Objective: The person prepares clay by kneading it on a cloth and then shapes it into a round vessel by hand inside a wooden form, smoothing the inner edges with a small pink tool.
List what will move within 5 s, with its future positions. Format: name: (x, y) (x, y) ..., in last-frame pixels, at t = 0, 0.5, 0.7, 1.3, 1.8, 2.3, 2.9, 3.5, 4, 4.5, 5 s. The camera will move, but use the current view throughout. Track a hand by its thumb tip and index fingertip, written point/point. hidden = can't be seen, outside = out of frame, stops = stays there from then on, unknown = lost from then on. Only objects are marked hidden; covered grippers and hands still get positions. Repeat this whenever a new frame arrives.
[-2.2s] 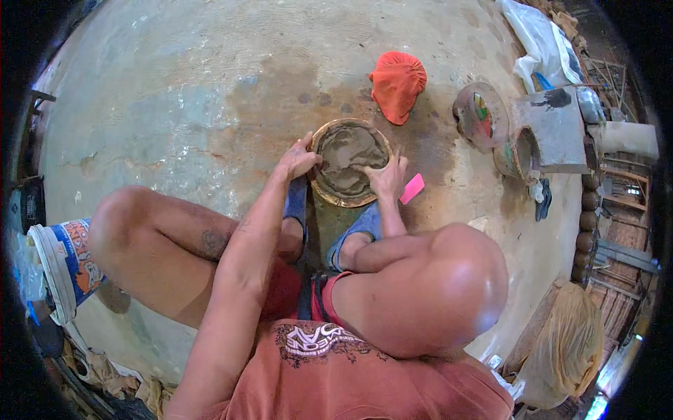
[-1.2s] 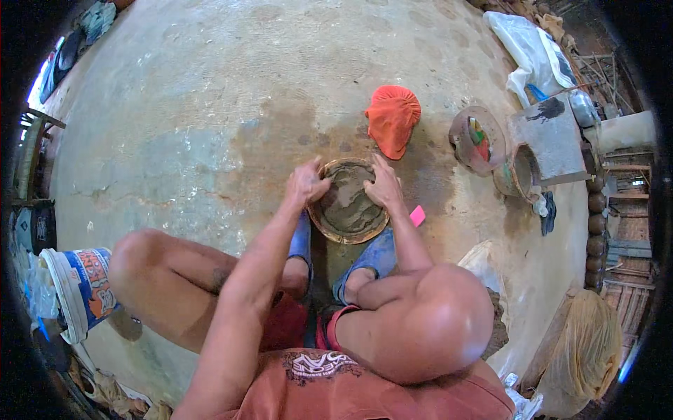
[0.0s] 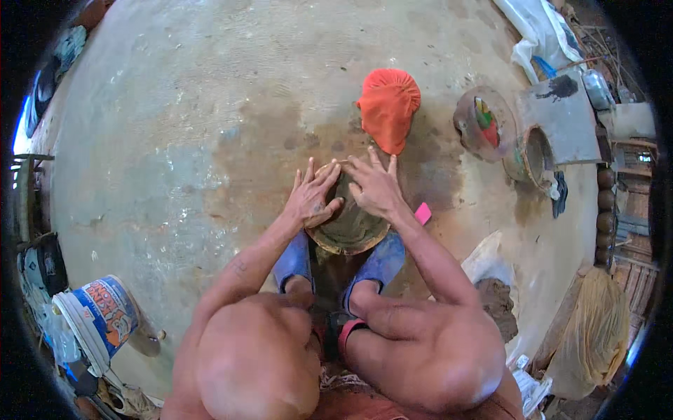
left hand: (338, 204)/(330, 163) (339, 215)/(317, 168) (334, 224)/(303, 178) (338, 247)/(309, 198) unknown
right hand: (348, 189)/(349, 162) (340, 193)/(337, 165) (364, 183)/(372, 155) (365, 205)/(383, 171) (367, 220)/(386, 184) (362, 222)/(382, 187) (367, 241)/(388, 205) (366, 235)/(402, 186) (352, 248)/(387, 196) (350, 246)/(392, 198) (342, 244)/(387, 196)

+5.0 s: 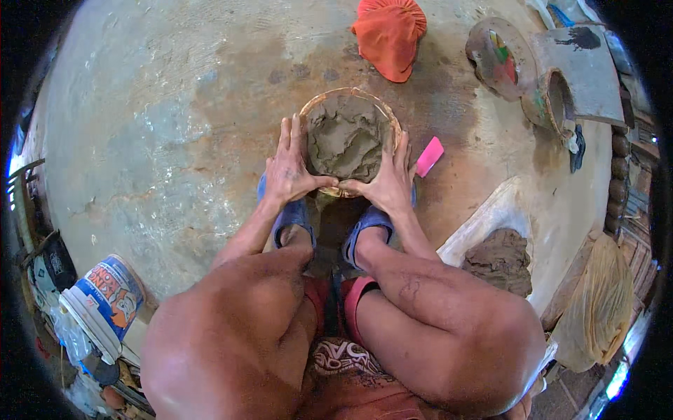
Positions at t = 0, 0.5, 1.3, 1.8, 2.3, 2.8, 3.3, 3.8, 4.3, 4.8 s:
left hand: (331, 183)/(295, 115) (352, 162)/(311, 98) (338, 167)/(292, 105) (322, 192)/(299, 150) (326, 142)/(297, 91) (345, 76)/(357, 90) (354, 80)/(357, 90) (349, 81)/(352, 96) (357, 82)/(353, 96) (348, 83)/(343, 100)
right hand: (345, 186)/(394, 130) (366, 160)/(409, 122) (359, 116)/(370, 84) (277, 148)/(272, 106) (364, 76)/(372, 49) (382, 94)/(375, 100) (395, 91)/(389, 96) (408, 128)/(415, 121) (367, 130)/(371, 127) (356, 202)/(364, 199)

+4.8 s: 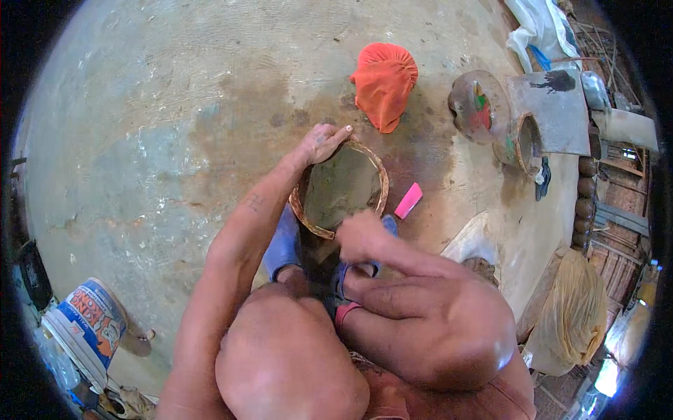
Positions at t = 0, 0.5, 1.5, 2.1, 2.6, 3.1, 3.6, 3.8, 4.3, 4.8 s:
small pink plastic scraper: (408, 201) (408, 201) (408, 201) (408, 201) (408, 201) (408, 201) (408, 201) (414, 202) (491, 112) (499, 113)
left hand: (338, 131)/(329, 145) (337, 120)/(342, 136) (334, 112)/(349, 135) (334, 110)/(353, 132) (340, 119)/(347, 137) (340, 135)/(338, 139) (335, 136)/(332, 140) (335, 138)/(334, 142) (336, 146)/(339, 147) (331, 136)/(337, 144)
right hand: (341, 242)/(348, 238) (353, 159)/(359, 153) (332, 160)/(352, 153) (315, 178)/(318, 181) (370, 223)/(379, 219) (489, 269)/(496, 272) (404, 209)/(420, 189) (399, 207)/(418, 187) (482, 110)/(485, 114) (493, 117)/(497, 116)

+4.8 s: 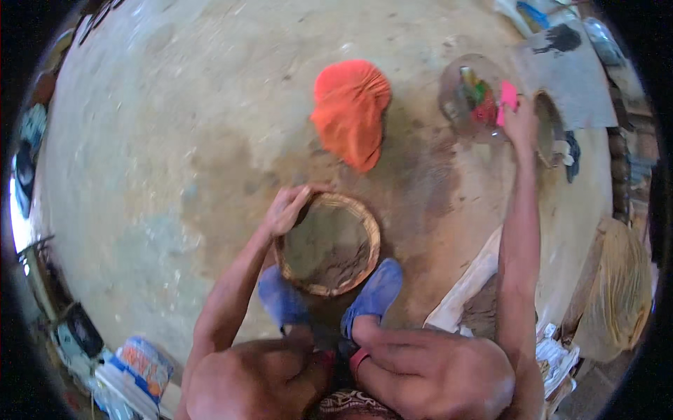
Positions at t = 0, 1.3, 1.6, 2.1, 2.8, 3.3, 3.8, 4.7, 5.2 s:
small pink plastic scraper: (507, 102) (291, 227) (274, 256) (290, 288) (333, 261) (309, 218) (334, 237) (308, 301) (308, 218)
small scrap of wet clay: hidden hidden hidden hidden hidden (317, 277) (339, 286) (327, 287) (342, 289)
left hand: (310, 187)/(324, 189) (325, 285)/(277, 242) (324, 284)/(272, 242) (319, 286)/(271, 241) (313, 282)/(269, 238) (320, 282)/(328, 273) (347, 301)/(349, 294) (343, 293)/(347, 289) (349, 303)/(350, 302)
right hand: (502, 106)/(508, 102) (321, 214)/(318, 210) (313, 235)/(305, 230) (323, 264)/(311, 260) (365, 239)/(356, 235) (341, 195)/(328, 188) (368, 214)/(350, 209) (342, 288)/(335, 281) (346, 204)/(333, 196)

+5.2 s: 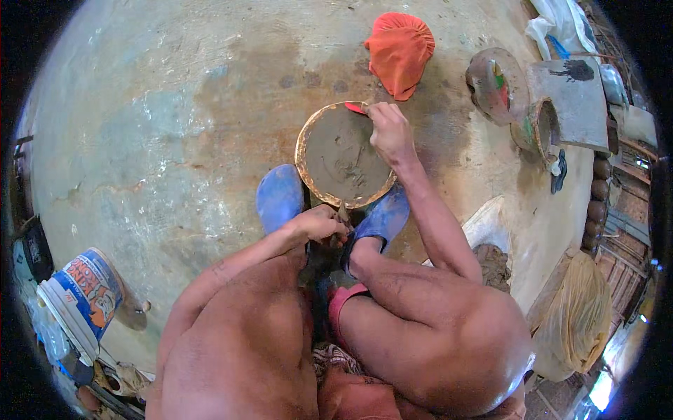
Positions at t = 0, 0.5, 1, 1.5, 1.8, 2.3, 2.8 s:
small pink plastic scraper: (356, 108) (347, 169) (358, 159) (325, 157) (338, 157) (302, 134) (331, 198)
small scrap of wet clay: (343, 215) (346, 212) (346, 215) (347, 216) (347, 215) (348, 233) (345, 239)
left hand: (348, 231)/(347, 233) (352, 222)/(353, 220) (345, 229)/(347, 229) (349, 229)/(352, 227) (353, 231)/(355, 230) (344, 251)/(346, 247) (340, 258)/(348, 254)
right hand: (377, 123)/(367, 112) (369, 183)/(357, 168) (373, 173)/(367, 169) (352, 168)/(337, 155) (370, 164)/(356, 152) (326, 141)/(315, 132) (349, 194)/(338, 192)

